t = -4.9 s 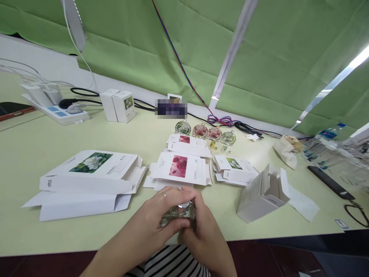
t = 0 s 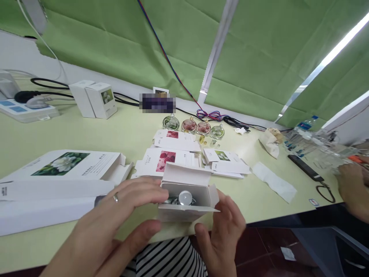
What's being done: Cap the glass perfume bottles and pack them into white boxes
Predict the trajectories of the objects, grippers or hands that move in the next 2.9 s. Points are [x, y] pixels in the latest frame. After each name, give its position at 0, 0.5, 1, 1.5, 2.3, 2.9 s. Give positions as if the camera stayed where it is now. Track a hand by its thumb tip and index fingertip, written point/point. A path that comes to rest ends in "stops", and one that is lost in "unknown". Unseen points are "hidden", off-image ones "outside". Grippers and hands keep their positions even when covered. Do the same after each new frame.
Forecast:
small white perfume box: [186, 202] [186, 201] [191, 196] [183, 193] [186, 192] [180, 193]
left hand: [157, 219]/[165, 203] [167, 210]/[180, 203] [172, 206]/[181, 205] [161, 198]/[152, 178] [164, 199]/[171, 195] [165, 196]/[167, 203]
right hand: [199, 220]/[220, 196] [201, 216]/[208, 206] [198, 217]/[218, 202] [201, 207]/[200, 188] [203, 206]/[202, 191] [202, 195]/[193, 190]

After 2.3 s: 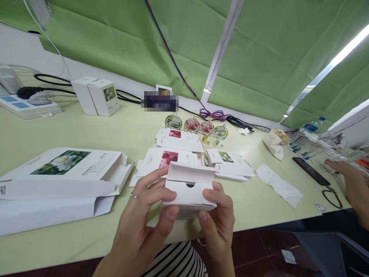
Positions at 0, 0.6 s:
left hand: [165, 202]/[173, 199] [167, 201]/[170, 209]
right hand: [207, 212]/[207, 196] [207, 201]/[198, 195]

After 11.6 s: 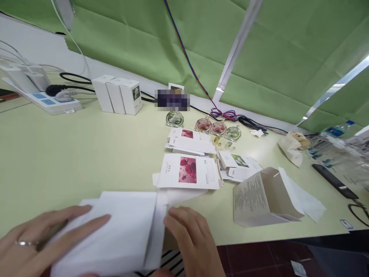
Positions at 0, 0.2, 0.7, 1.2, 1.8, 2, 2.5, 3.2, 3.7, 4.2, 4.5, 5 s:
plain white cardboard insert: [112, 233] [147, 242] [152, 239] [166, 221] [167, 225] [168, 224] [167, 222] [167, 220] [165, 223] stops
right hand: outside/[159, 218] outside/[168, 213] [153, 254]/[169, 189] outside/[188, 191] [182, 258]/[188, 194] [180, 258]/[189, 191] [190, 238]/[196, 192] [194, 232]/[194, 212] [193, 235]/[193, 215] [194, 232]/[193, 216] [193, 234]/[197, 201] [197, 240]/[198, 194]

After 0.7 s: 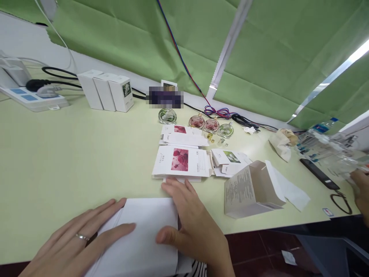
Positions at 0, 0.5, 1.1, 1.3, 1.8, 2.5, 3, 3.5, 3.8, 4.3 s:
plain white cardboard insert: [141, 235] [157, 218] [158, 221] [158, 219] [157, 217] [157, 215] [155, 219] stops
right hand: [141, 248]/[160, 186] [171, 276]/[180, 188] [174, 252]/[180, 190] [171, 252]/[181, 188] [180, 232]/[187, 188] [185, 226]/[185, 206] [184, 229]/[184, 210] [184, 227]/[184, 211] [184, 228]/[188, 197] [188, 234]/[189, 189]

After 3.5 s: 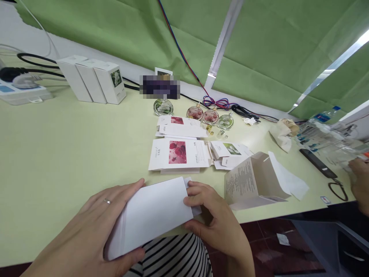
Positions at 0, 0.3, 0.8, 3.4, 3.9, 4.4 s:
plain white cardboard insert: [153, 215] [153, 215] [153, 215] [125, 202] [106, 208] [141, 207]
left hand: [134, 233]/[142, 185] [132, 231]/[142, 189] [134, 232]/[144, 189] [105, 182]/[108, 165] [90, 211]/[99, 173] [116, 223]/[90, 172]
right hand: [184, 221]/[182, 206] [184, 223]/[187, 191] [188, 228]/[188, 184] [117, 228]/[139, 177] outside/[136, 185] [168, 245]/[159, 194]

